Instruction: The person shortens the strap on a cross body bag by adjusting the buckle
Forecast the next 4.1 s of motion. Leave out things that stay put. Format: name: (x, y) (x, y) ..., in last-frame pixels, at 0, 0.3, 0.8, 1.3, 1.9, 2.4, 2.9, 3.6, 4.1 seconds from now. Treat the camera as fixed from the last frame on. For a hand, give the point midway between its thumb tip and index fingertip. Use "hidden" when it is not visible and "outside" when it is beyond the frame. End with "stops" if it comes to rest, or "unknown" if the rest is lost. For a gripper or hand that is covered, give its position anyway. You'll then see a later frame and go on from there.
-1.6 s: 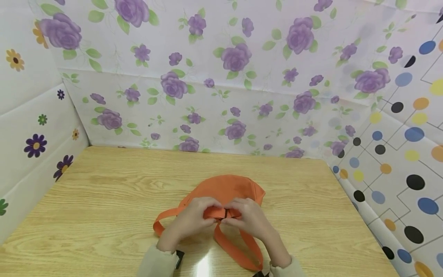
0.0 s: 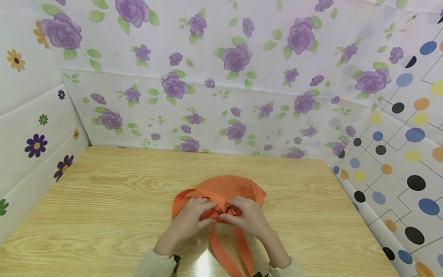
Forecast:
orange cross body bag with strap: (223, 193) (223, 193) (222, 195) (222, 197) (222, 199) (222, 200) (221, 201) (217, 201) (215, 200)
left hand: (217, 213) (218, 215) (213, 217) (204, 218) (204, 219) (199, 223) (193, 225) (184, 223) (181, 223)
right hand: (220, 211) (221, 217) (222, 216) (222, 214) (226, 215) (230, 218) (235, 219) (239, 216) (242, 214)

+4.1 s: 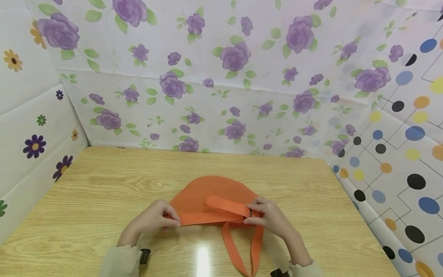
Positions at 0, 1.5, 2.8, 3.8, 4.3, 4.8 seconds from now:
left hand: (180, 223) (184, 222) (223, 219) (233, 217) (228, 221) (223, 220)

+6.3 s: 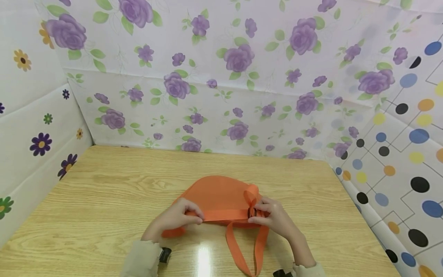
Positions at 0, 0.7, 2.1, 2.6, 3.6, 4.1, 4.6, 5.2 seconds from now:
left hand: (202, 218) (188, 217) (170, 219) (176, 213) (214, 217) (227, 220) (229, 224) (224, 226)

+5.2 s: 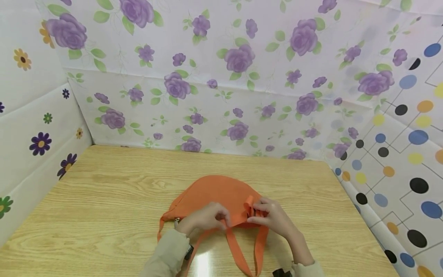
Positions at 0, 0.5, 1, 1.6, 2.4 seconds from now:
left hand: (224, 226) (216, 222) (207, 218) (196, 213) (194, 215)

